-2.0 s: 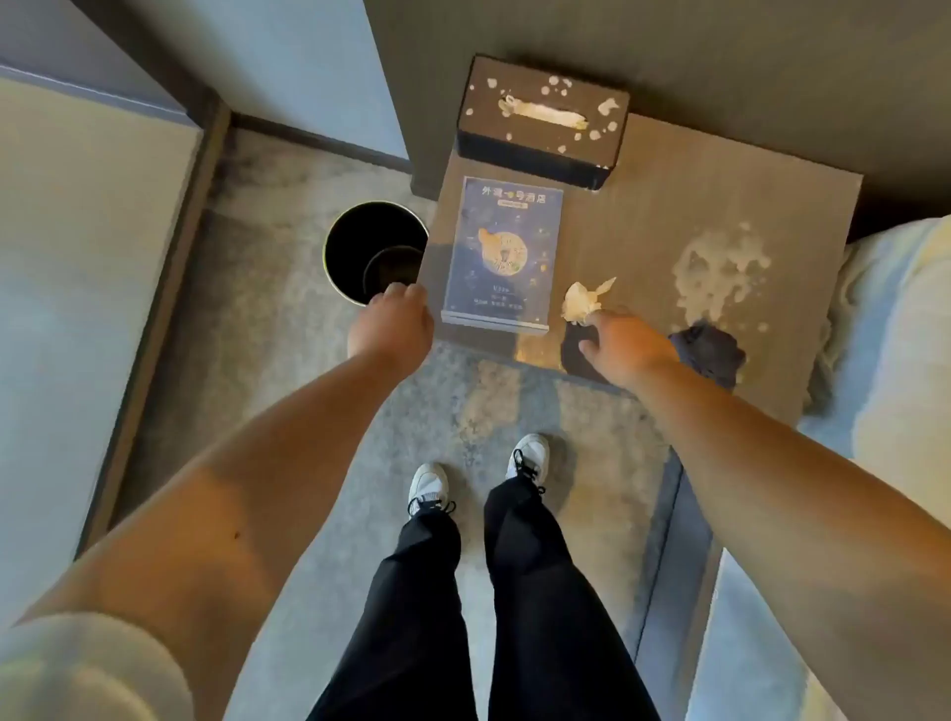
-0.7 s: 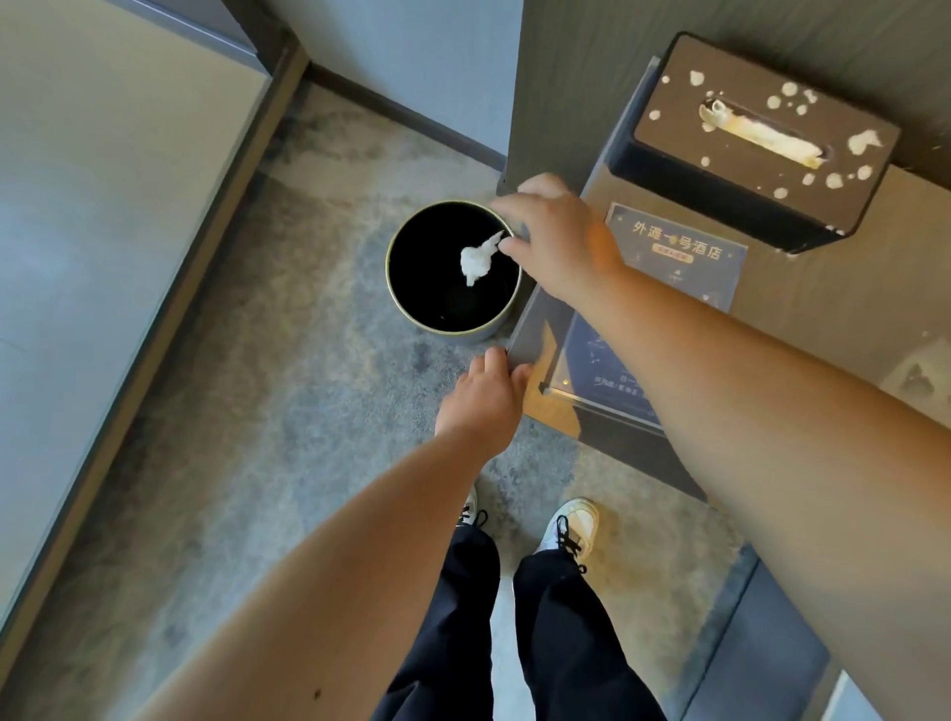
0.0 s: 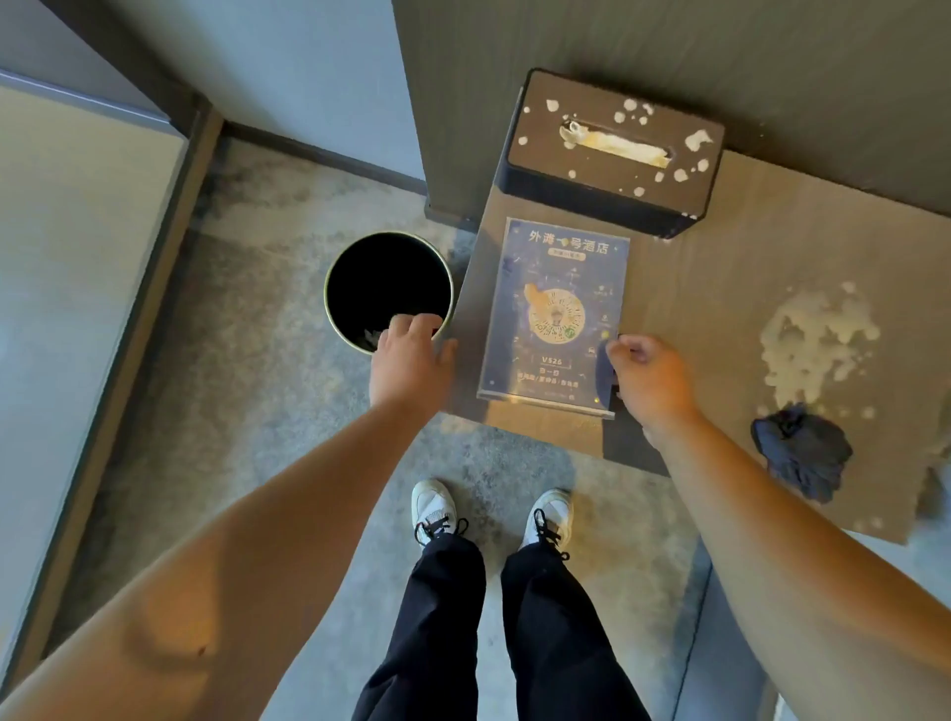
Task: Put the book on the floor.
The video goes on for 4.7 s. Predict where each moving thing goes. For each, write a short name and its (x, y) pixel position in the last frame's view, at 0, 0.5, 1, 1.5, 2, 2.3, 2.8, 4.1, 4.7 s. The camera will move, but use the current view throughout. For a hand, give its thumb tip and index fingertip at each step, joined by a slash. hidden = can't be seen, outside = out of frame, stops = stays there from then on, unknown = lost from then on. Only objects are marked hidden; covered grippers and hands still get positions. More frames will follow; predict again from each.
blue book-like sign with QR code: (556, 315) (555, 316) (529, 311) (337, 442) (311, 582) (354, 582) (356, 565) stops
left hand: (448, 339)/(435, 319) (487, 333)/(488, 344) (463, 348)/(471, 360) (298, 529)/(310, 528) (302, 656)/(307, 661) (352, 636)/(356, 639) (356, 610)/(359, 614) (309, 662)/(298, 660) (311, 684)/(287, 652)
right hand: (609, 342)/(601, 350) (609, 346)/(600, 351) (593, 324)/(587, 345) (396, 422)/(403, 442) (342, 560)/(351, 569) (372, 560)/(381, 564) (369, 549)/(376, 550) (334, 607)/(334, 580) (365, 617)/(358, 552)

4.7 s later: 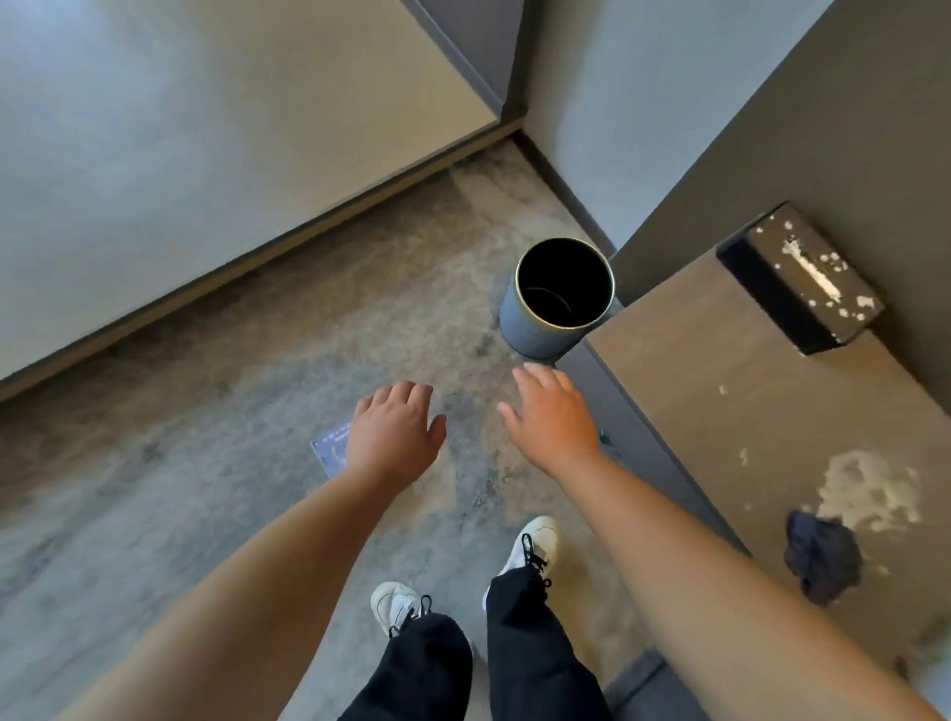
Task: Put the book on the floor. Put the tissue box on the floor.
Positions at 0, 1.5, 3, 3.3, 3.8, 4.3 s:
dark brown tissue box: (802, 278) (777, 300) (422, 372) (436, 399) (439, 405) (441, 405)
left hand: (441, 413)/(426, 392) (749, 299)/(728, 257) (402, 418)/(367, 396) (422, 437)/(392, 424) stops
right hand: (503, 399)/(519, 365) (816, 343)/(853, 334) (453, 397)/(466, 352) (458, 419)/(467, 381) (459, 421)/(468, 389) (462, 421)/(471, 392)

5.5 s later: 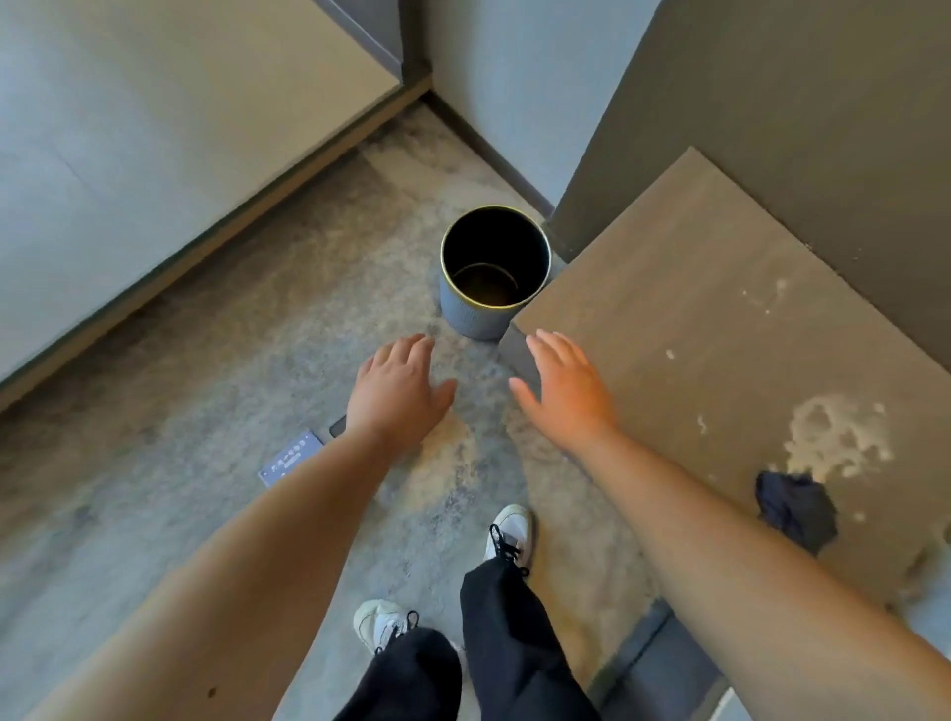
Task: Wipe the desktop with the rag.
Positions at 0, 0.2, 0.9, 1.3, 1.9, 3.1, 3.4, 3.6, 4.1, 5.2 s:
dark blue-gray rag: (796, 508) (796, 508) (783, 502) (827, 279) (650, 378) (669, 472) (821, 429) (939, 384) (888, 358) (729, 452)
left hand: (452, 373)/(428, 330) (536, 357)/(515, 319) (604, 326)/(589, 291) (600, 327)/(589, 289) (597, 327)/(587, 288) (601, 326)/(591, 287) (680, 351)/(669, 310) (677, 353)/(661, 315) stops
right hand: (515, 376)/(532, 334) (600, 374)/(619, 340) (763, 516)/(784, 493) (819, 281)/(839, 267) (641, 390)/(635, 385) (654, 491)/(664, 465) (808, 428)/(818, 416) (932, 380)/(943, 378) (882, 363)/(891, 360) (715, 472)/(724, 459)

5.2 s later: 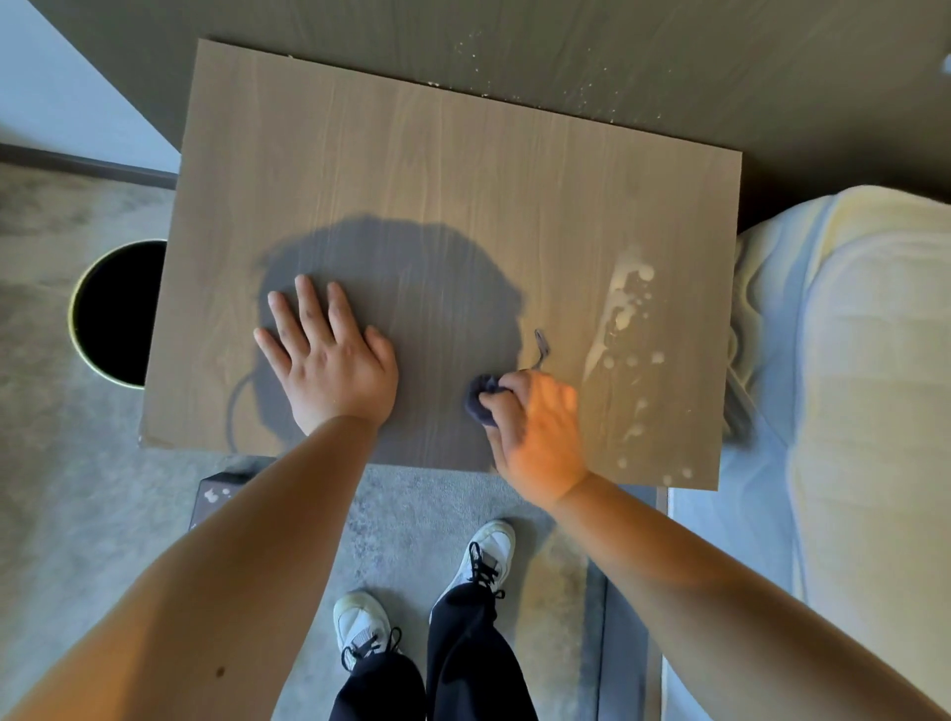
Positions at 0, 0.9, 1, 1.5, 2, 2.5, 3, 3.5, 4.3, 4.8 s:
dark blue-gray rag: (489, 398) (667, 170) (647, 196) (582, 368) (722, 164) (648, 395) (633, 433) (639, 309) (486, 484) (498, 556)
left hand: (366, 332)/(327, 292) (367, 334)/(325, 293) (365, 335)/(323, 294) (366, 334)/(324, 291) (366, 336)/(321, 293) (367, 335)/(323, 292) (367, 335)/(323, 292) (369, 334)/(324, 291) (365, 335)/(327, 288) (309, 434)/(305, 383)
right hand: (496, 422)/(494, 404) (669, 179)/(676, 156) (650, 212)/(649, 186) (588, 395)/(570, 365) (722, 169)/(726, 141) (652, 427)/(646, 391) (618, 462)/(631, 426) (638, 330)/(640, 297) (481, 514)/(471, 479) (505, 542)/(482, 518)

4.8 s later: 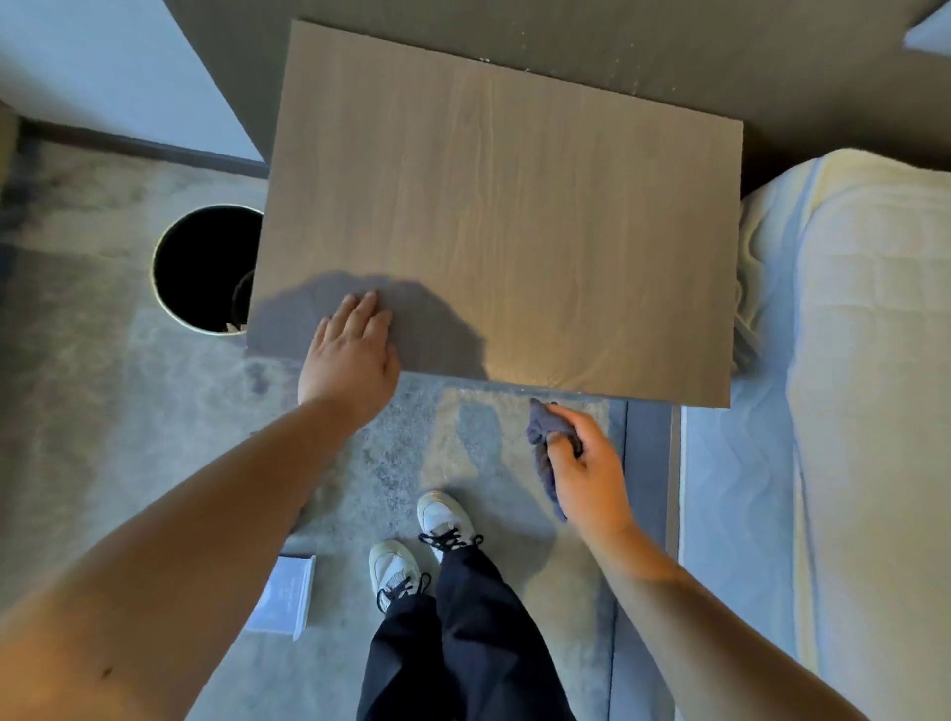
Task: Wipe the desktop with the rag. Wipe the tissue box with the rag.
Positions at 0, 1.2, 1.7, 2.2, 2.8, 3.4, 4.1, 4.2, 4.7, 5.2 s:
dark brown tissue box: (262, 453) (262, 453) (278, 472) (273, 471) stops
dark blue-gray rag: (551, 440) (285, 529) (292, 442) (293, 434) (247, 548) (228, 528) (223, 542) (232, 536) (225, 543) (202, 535)
left hand: (388, 346)/(381, 307) (217, 587)/(255, 558) (279, 533)/(259, 529) (272, 535)/(239, 535) (274, 533)/(237, 528) (280, 529)/(240, 531) (268, 531)/(240, 527) (271, 530)/(239, 530) (267, 528)/(238, 524) (255, 525)/(228, 535)
right hand: (556, 431)/(538, 408) (279, 534)/(258, 520) (289, 443)/(273, 439) (289, 437)/(278, 429) (246, 542)/(234, 545) (243, 534)/(232, 528) (228, 551)/(223, 550) (242, 541)/(237, 541) (234, 550)/(227, 549) (213, 543)/(210, 542)

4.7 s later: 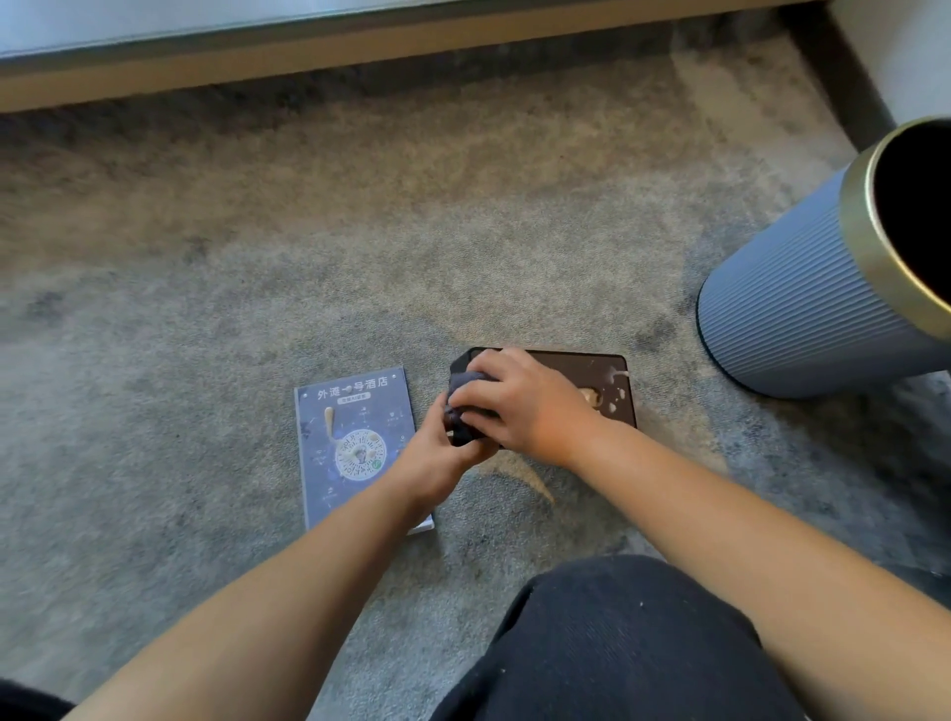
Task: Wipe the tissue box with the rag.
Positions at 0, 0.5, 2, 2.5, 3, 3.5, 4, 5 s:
dark brown tissue box: (545, 394) (541, 398) (548, 416) (551, 418) (554, 415) (548, 420) (545, 419) (551, 401)
dark blue-gray rag: (468, 392) (468, 354) (575, 433) (639, 411) (529, 451) (626, 345) (645, 451) (575, 438)
left hand: (499, 446)/(477, 395) (493, 424)/(446, 384) (494, 421)/(497, 430) (496, 422)/(493, 429) (494, 418)/(495, 434) (495, 425)/(488, 433) (494, 421)/(486, 431) (497, 399)/(504, 433)
right hand: (464, 412)/(457, 399) (461, 375)/(455, 368) (563, 420)/(574, 422) (644, 400)/(652, 406) (515, 461)/(527, 460) (615, 337)/(620, 344) (641, 437)/(646, 444) (570, 444)/(575, 436)

